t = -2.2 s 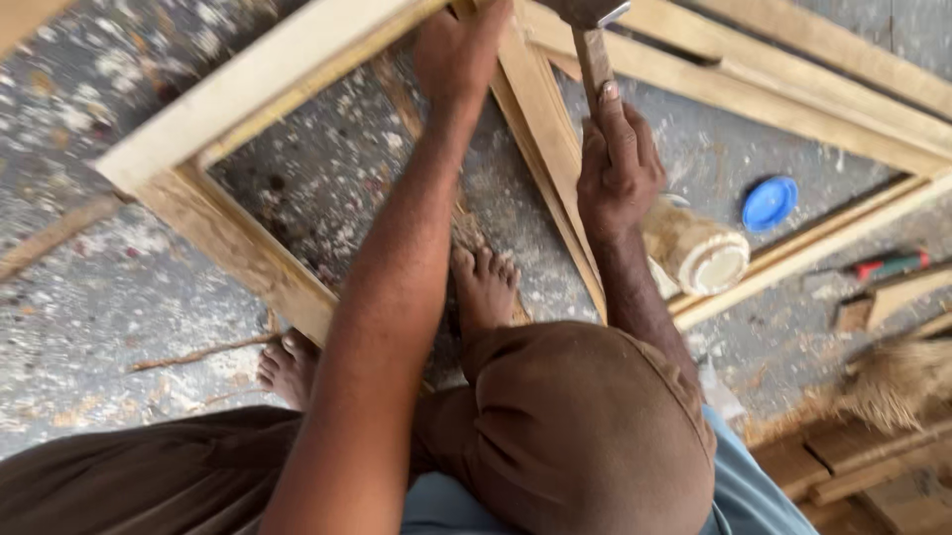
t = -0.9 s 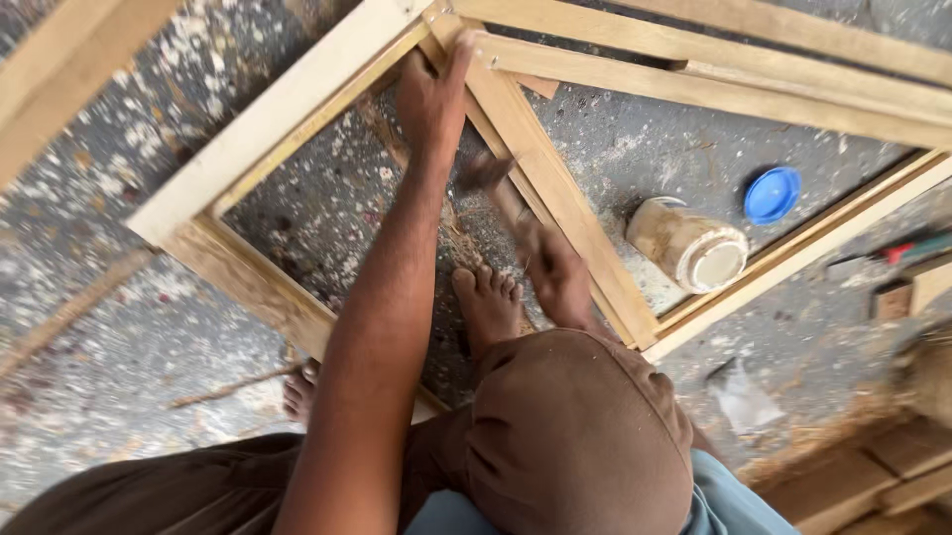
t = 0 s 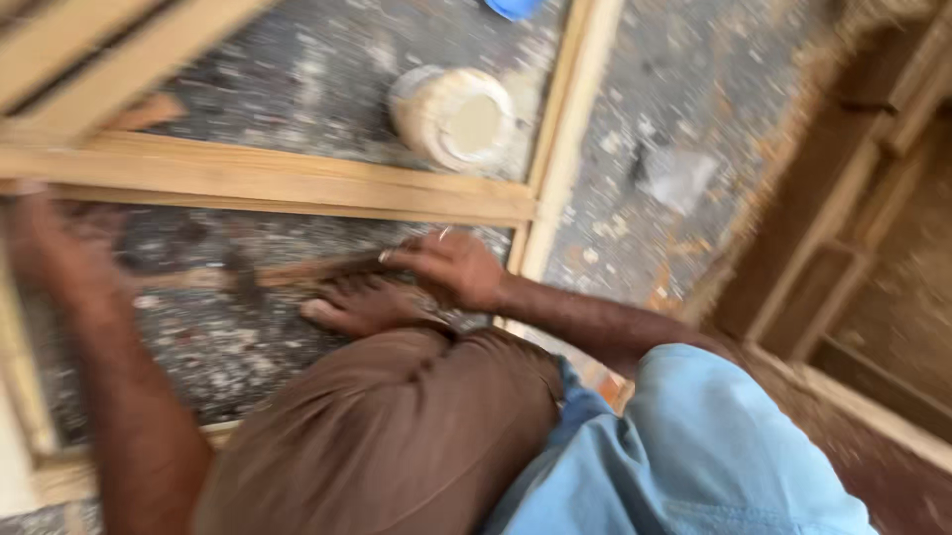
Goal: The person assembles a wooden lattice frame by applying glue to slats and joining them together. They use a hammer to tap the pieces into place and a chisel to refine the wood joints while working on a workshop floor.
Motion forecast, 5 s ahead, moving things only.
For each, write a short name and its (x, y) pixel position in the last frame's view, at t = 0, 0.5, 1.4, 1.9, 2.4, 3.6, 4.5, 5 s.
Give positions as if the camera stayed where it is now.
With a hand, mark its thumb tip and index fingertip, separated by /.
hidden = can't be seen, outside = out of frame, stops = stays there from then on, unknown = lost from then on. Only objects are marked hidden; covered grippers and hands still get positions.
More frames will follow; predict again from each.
hammer with wooden handle: (320, 270) (370, 250) (370, 250) (370, 250) (370, 250) (342, 245) (353, 252) (341, 238)
small clear plastic bag of nails: (675, 175) (675, 175) (678, 154) (676, 148) (677, 167) stops
left hand: (52, 190)/(70, 173) (166, 252)/(169, 245) (227, 212)/(229, 211) (236, 205)/(234, 205) (232, 202)/(230, 200) (98, 104)/(92, 108) (102, 97)/(100, 97) (101, 97)/(100, 96)
right hand: (432, 266)/(407, 246) (698, 167)/(696, 150) (694, 163)/(736, 127) (689, 162)/(725, 127) (733, 143)/(733, 136) (387, 250)/(368, 218) (391, 268)/(386, 241) (380, 267)/(388, 239)

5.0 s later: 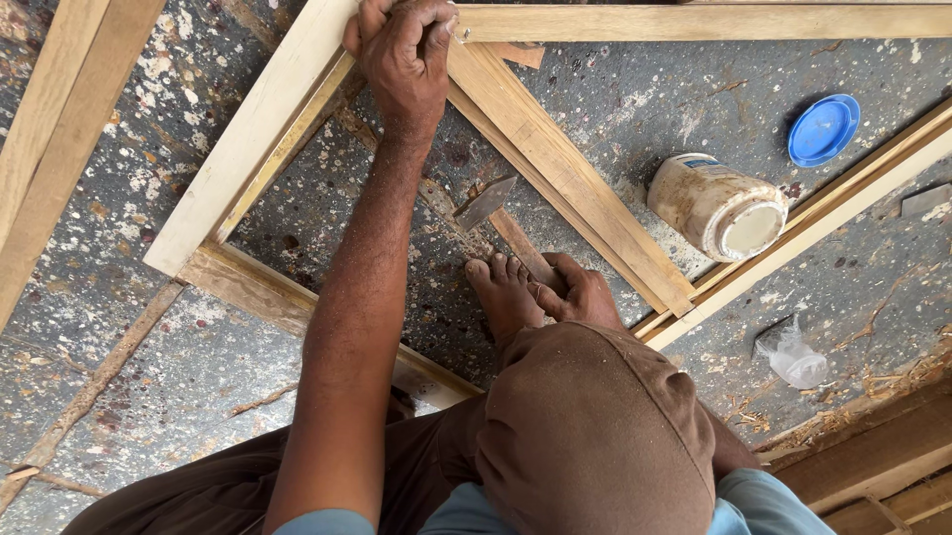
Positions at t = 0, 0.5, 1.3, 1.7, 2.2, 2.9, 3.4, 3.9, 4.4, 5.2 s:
hammer with wooden handle: (518, 242) (528, 234) (581, 133) (530, 80) (533, 75) (547, 56) (523, 67) (543, 75) (523, 69) (521, 81)
left hand: (454, 16)/(452, 14) (453, 16)/(453, 11) (455, 19)/(449, 8) (461, 22)/(440, 0) (461, 20)/outside (450, 21)/(433, 1) (428, 14)/(386, 44) (435, 14)/(414, 44) stops
right hand: (530, 287)/(541, 263) (537, 283)/(549, 263) (564, 173)/(601, 143) (552, 128)/(559, 90) (549, 128)/(557, 92) (556, 123)/(565, 84) (547, 120)/(550, 87) (547, 122)/(547, 93) (542, 123)/(542, 90) (547, 124)/(547, 83)

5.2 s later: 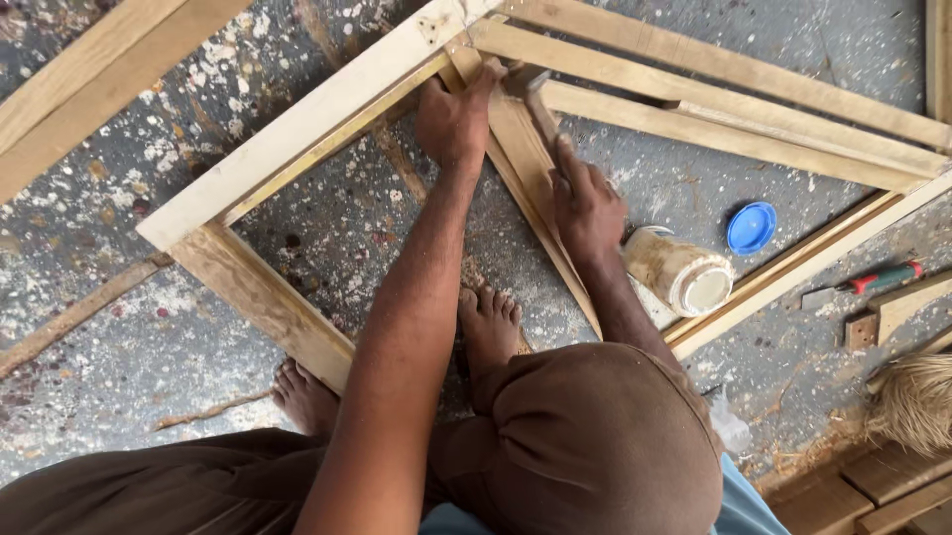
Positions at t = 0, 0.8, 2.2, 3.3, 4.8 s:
hammer with wooden handle: (549, 131) (580, 119) (521, 243) (620, 265) (620, 265)
white plastic glue jar: (678, 272) (678, 272) (678, 272) (678, 272) (754, 186)
left hand: (492, 64)/(458, 81) (489, 61)/(451, 72) (496, 64)/(444, 58) (490, 126)/(485, 121) (690, 257)/(682, 180)
right hand: (563, 169)/(572, 136) (568, 161)/(580, 133) (528, 280)/(535, 252) (713, 303)/(718, 295) (863, 332)/(873, 343)

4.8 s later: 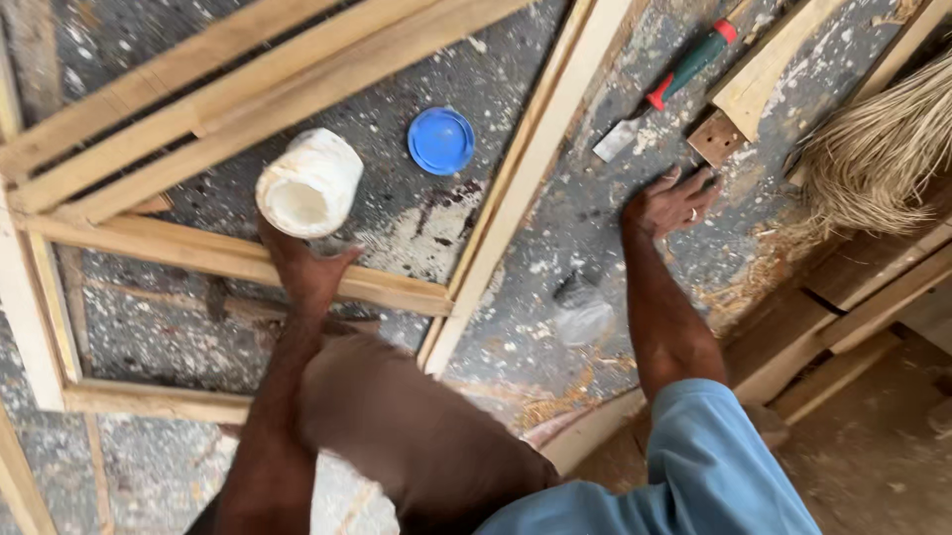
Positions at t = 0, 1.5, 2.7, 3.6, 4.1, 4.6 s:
white plastic glue jar: (309, 184) (320, 164) stops
thin wooden slat: (372, 45) (372, 45) outside outside outside outside
left hand: (373, 248)/(282, 203) (456, 219)/(356, 188) (388, 212)/(340, 172) (366, 216)/(323, 170) (367, 209)/(316, 167) (398, 225)/(320, 185)
right hand: (682, 171)/(714, 169) (614, 169)/(627, 141) outside unknown

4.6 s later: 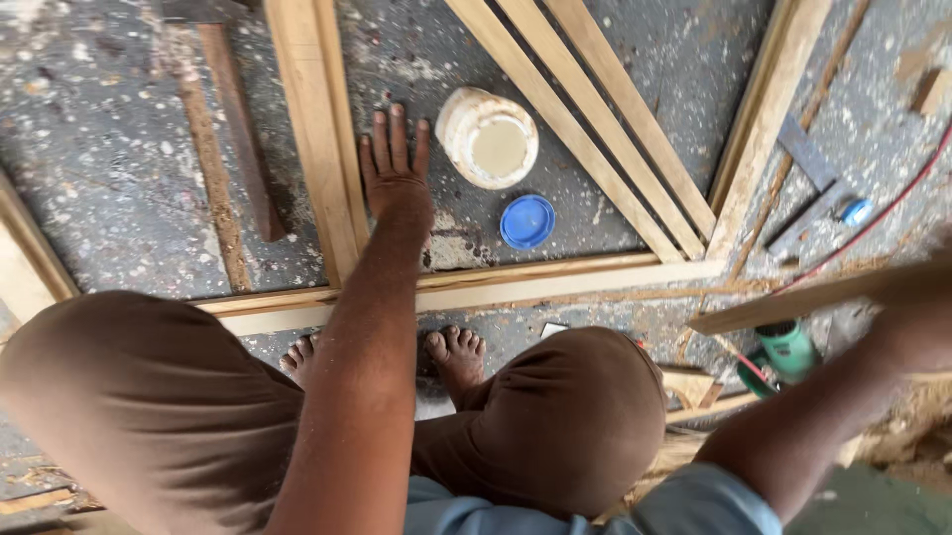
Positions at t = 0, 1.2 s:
thin wooden slat: (848, 291) (565, 52)
left hand: (411, 214)/(421, 123) (408, 193)/(435, 132)
right hand: (910, 216)/(894, 222) outside

